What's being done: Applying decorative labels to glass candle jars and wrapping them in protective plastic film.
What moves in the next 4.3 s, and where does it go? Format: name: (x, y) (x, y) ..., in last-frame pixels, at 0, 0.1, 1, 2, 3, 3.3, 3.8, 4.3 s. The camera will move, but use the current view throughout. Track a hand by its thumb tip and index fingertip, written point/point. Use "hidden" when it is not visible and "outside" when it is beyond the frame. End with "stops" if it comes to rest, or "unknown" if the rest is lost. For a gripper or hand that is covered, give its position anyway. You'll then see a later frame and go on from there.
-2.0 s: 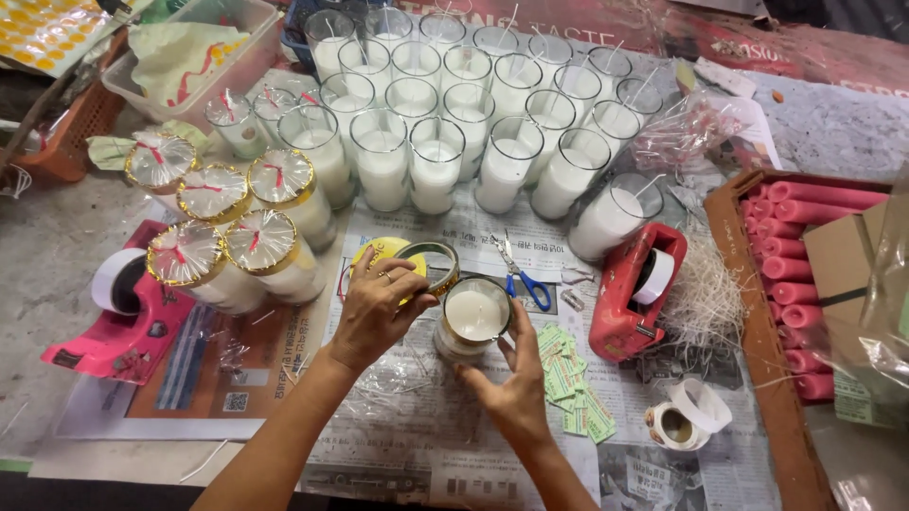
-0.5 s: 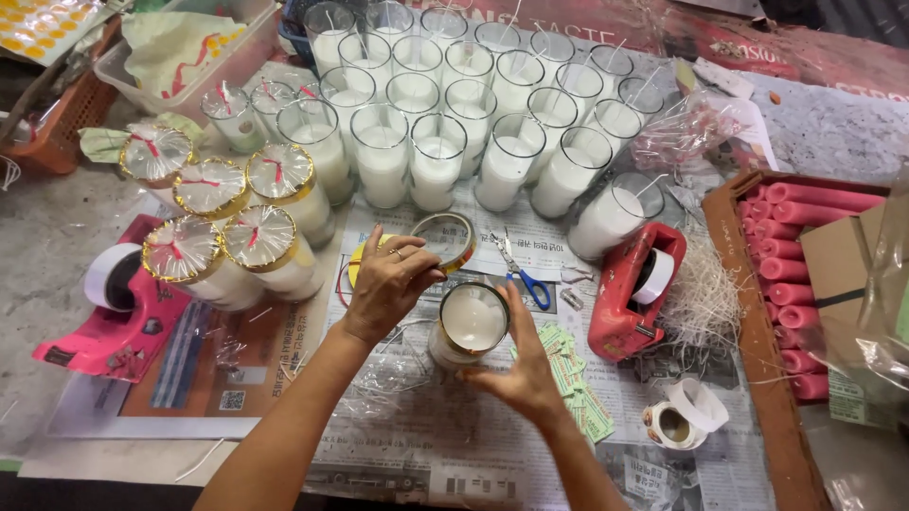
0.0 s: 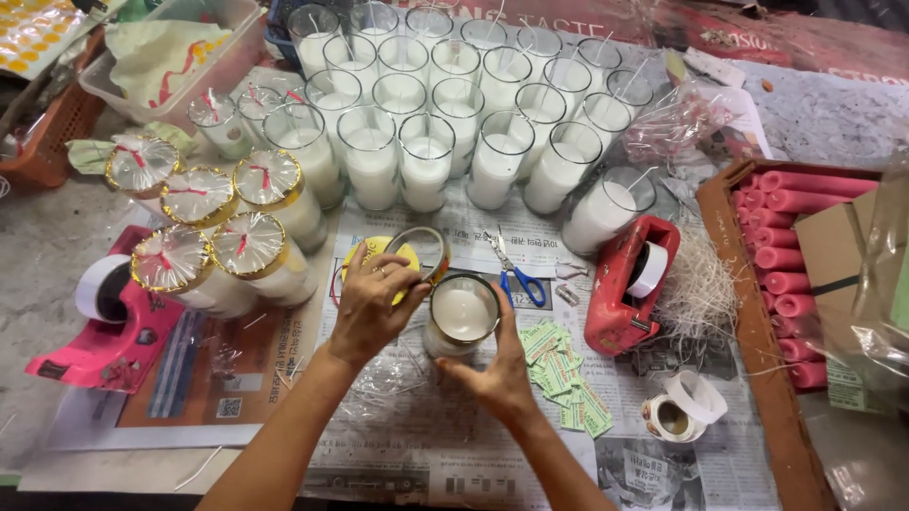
roll of gold tape: (418, 257) (407, 273) (380, 277) (421, 260) (400, 271) (406, 271) (400, 282) (399, 287)
blue-handled scissors: (511, 271) (511, 271) (511, 271) (511, 271) (511, 271) (511, 271) (508, 265) (532, 251)
left hand: (430, 289)/(422, 283) (430, 305)/(419, 305) (394, 318)/(385, 315) (431, 297)/(419, 291) (416, 305)/(402, 303) (427, 304)/(412, 303) (431, 310)/(419, 306) (418, 315)/(416, 308)
right hand: (437, 363)/(496, 283) (448, 361)/(486, 271) (432, 342)/(497, 284) (466, 367)/(514, 280) (445, 358)/(476, 287) (444, 360)/(473, 287) (510, 294)/(523, 275) (555, 270)/(542, 230)

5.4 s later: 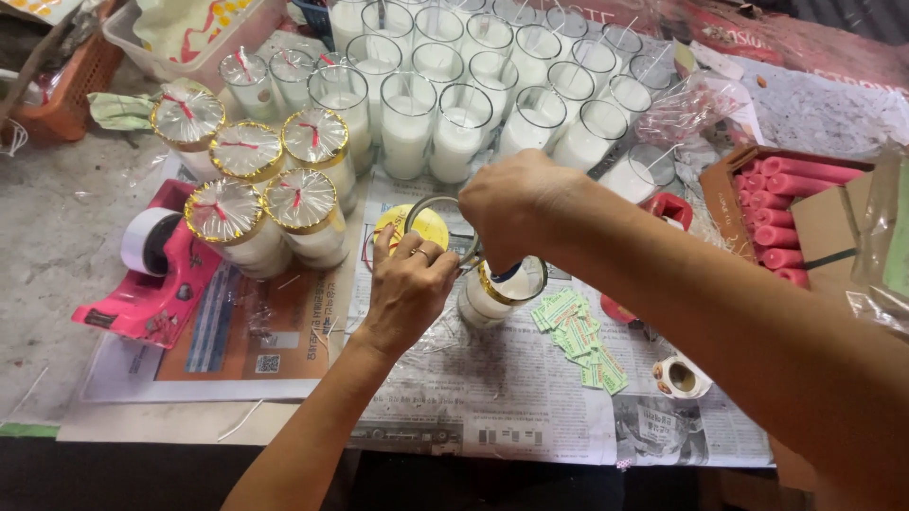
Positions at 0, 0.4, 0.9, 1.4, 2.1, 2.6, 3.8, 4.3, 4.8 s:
glass jar with white candle: (500, 288) (500, 288) (500, 288) (500, 288) (506, 282) (507, 275) (518, 268) stops
roll of gold tape: (442, 231) (444, 231) (444, 229) (422, 233) (374, 316) stops
blue-handled scissors: (504, 268) (506, 261) (507, 252) (521, 234) (534, 240) (545, 244) stops
strip of clear tape: hidden hidden hidden hidden hidden hidden (621, 317) (619, 327) (585, 304)
left hand: (456, 268)/(450, 267) (458, 268)/(455, 265) (458, 264)/(456, 262) (439, 271)/(436, 268) (510, 323)/(482, 254) (538, 297)/(487, 243) (493, 339)/(431, 277) (595, 344)/(565, 308) (583, 315)/(580, 314)
right hand: (502, 257)/(501, 240) (502, 245)/(499, 238) (500, 231)/(498, 227) (521, 229)/(516, 212) (540, 259)/(544, 254) (709, 304)/(702, 297) (622, 320)/(621, 317) (624, 330)/(625, 347) (613, 297)/(590, 294)

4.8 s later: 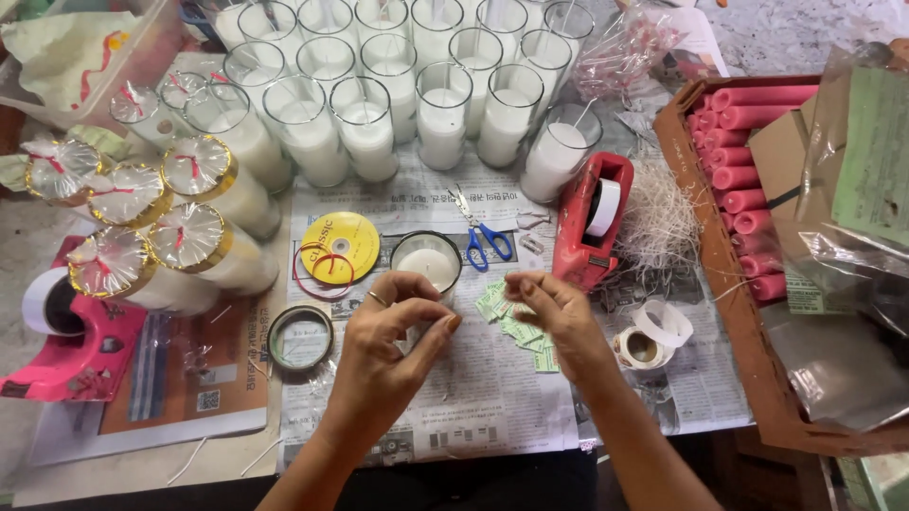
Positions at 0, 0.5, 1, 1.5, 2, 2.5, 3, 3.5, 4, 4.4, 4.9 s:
strip of clear tape: (483, 304) (438, 312) (429, 305) (425, 302) (423, 293) (427, 292) (424, 299) (424, 297) hidden hidden hidden
left hand: (456, 325)/(455, 323) (418, 315)/(420, 309) (399, 305)/(395, 302) (396, 299)/(390, 297) (399, 289)/(396, 286) (391, 280)/(386, 277) (401, 302)/(391, 294) (411, 295)/(421, 288) (414, 286)/(402, 287) (444, 282)/(434, 290) (435, 289)/(404, 266)
right hand: (526, 286)/(507, 285) (516, 300)/(467, 305) (464, 305)/(465, 305) (458, 303)/(460, 302) (450, 292)/(460, 285) (467, 282)/(471, 271) (458, 306)/(453, 298) (432, 298)/(423, 291) (436, 293)/(445, 293) (577, 250)/(577, 240) (603, 241)/(603, 245)

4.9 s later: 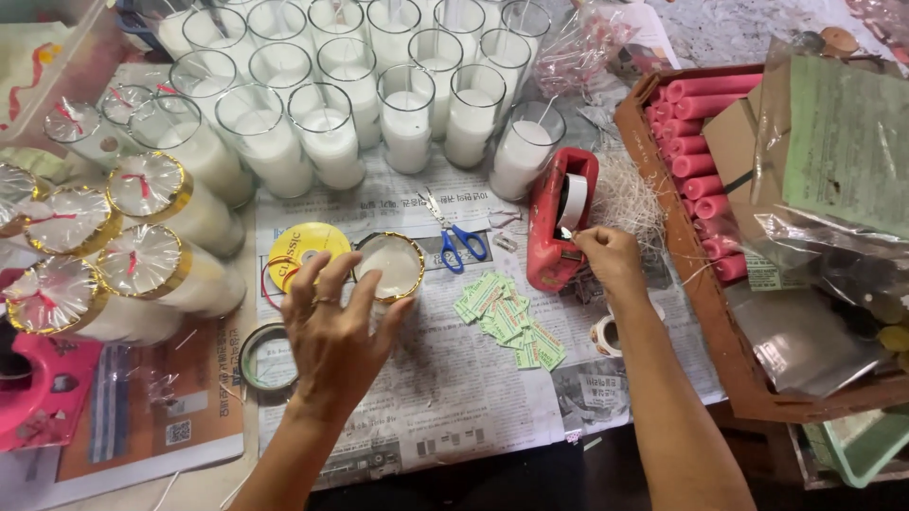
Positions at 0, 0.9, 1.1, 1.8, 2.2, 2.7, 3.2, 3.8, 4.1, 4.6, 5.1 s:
strip of clear tape: (567, 234) (549, 284) (534, 296) (459, 321) (424, 323) (414, 334) (408, 303) (400, 295) (400, 294) (401, 294) hidden
left hand: (408, 297)/(375, 276) (355, 326)/(345, 313) (400, 326)/(344, 263) (365, 326)/(352, 292) (409, 343)/(406, 345) (393, 338)/(393, 337) (393, 308)/(386, 305) (383, 301)/(375, 298) (373, 297)/(361, 298) (396, 294)/(396, 286) (396, 295)/(374, 257)
right hand: (572, 236)/(572, 240) (556, 286)/(558, 280) (532, 295)/(536, 293) (471, 311)/(465, 331) (460, 298)/(450, 308) (438, 333)/(435, 330) (426, 296)/(430, 294) (420, 286)/(433, 264) (431, 274)/(436, 264) (406, 293)/(399, 290) (427, 287)/(408, 265)

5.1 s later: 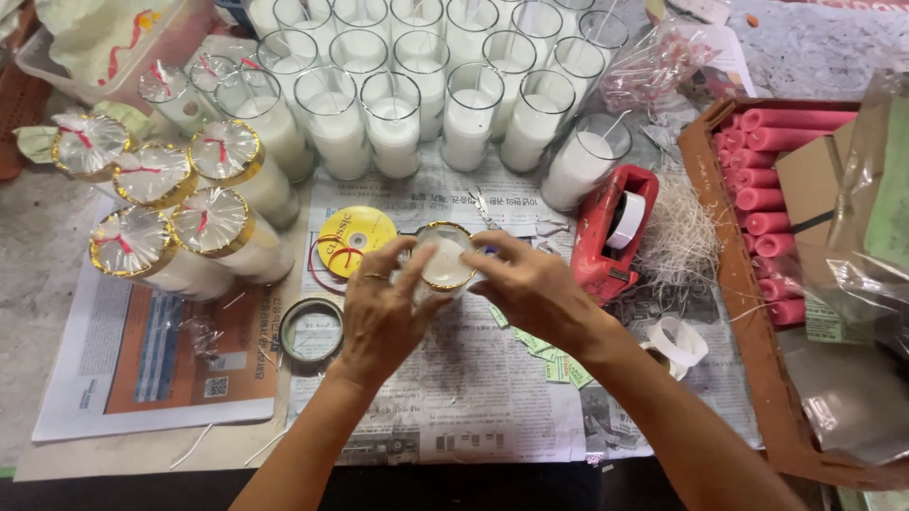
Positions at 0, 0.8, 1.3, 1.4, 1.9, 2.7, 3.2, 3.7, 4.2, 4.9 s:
strip of clear tape: hidden (620, 246) (611, 299) (605, 297) (574, 312) (476, 321) (463, 323) (464, 300) (451, 291) (451, 278)
left hand: (447, 287)/(430, 247) (460, 316)/(383, 257) (437, 313)/(367, 261) (438, 313)/(374, 261) (456, 300)/(406, 201) (460, 328)/(452, 317) (455, 325)/(452, 323) (438, 307)/(433, 304) (425, 291)/(417, 288) (419, 273)/(413, 269)
right hand: (477, 283)/(463, 259) (625, 249)/(625, 247) (611, 301)/(611, 304) (604, 298)/(603, 302) (611, 313)/(593, 318) (482, 314)/(487, 335) (555, 314)/(472, 311) (488, 293)/(491, 289) (476, 287)/(478, 283) (485, 266)/(489, 262)

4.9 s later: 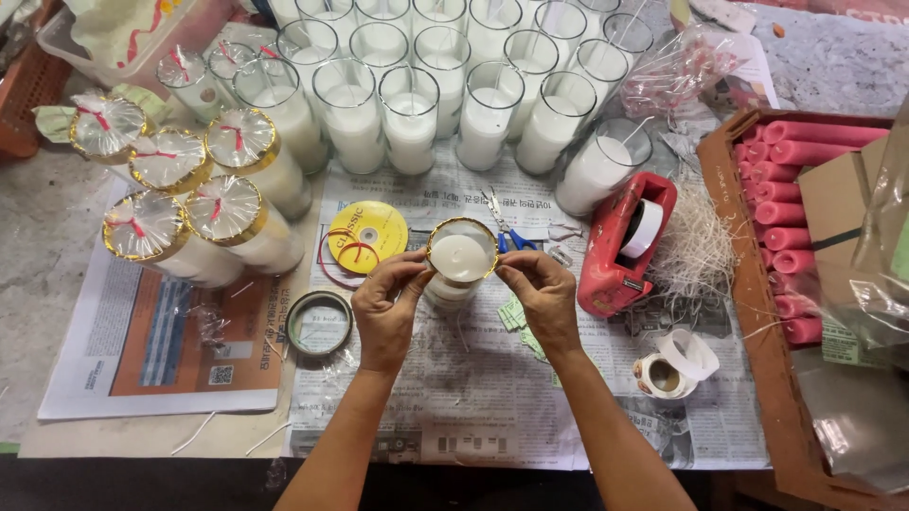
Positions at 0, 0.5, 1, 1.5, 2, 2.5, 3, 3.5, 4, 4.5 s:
strip of clear tape: hidden hidden hidden (648, 264) (638, 279) (591, 307) (555, 318) (482, 322) (465, 328) (459, 302)
left hand: (431, 271)/(425, 267) (462, 285)/(467, 274) (460, 280)/(448, 251) (484, 291)/(429, 222) (455, 318)/(365, 261) (440, 320)/(365, 271) (479, 305)/(423, 225) (466, 336)/(459, 305) (457, 333)/(456, 332) (441, 298)/(437, 298)
right hand: (497, 268)/(502, 263) (478, 287)/(472, 278) (483, 287)/(484, 272) (655, 268)/(656, 267) (642, 291)/(640, 299) (589, 310)/(594, 310) (575, 311)/(550, 320) (487, 317)/(490, 337) (523, 334)/(478, 313) (482, 301)/(485, 304)

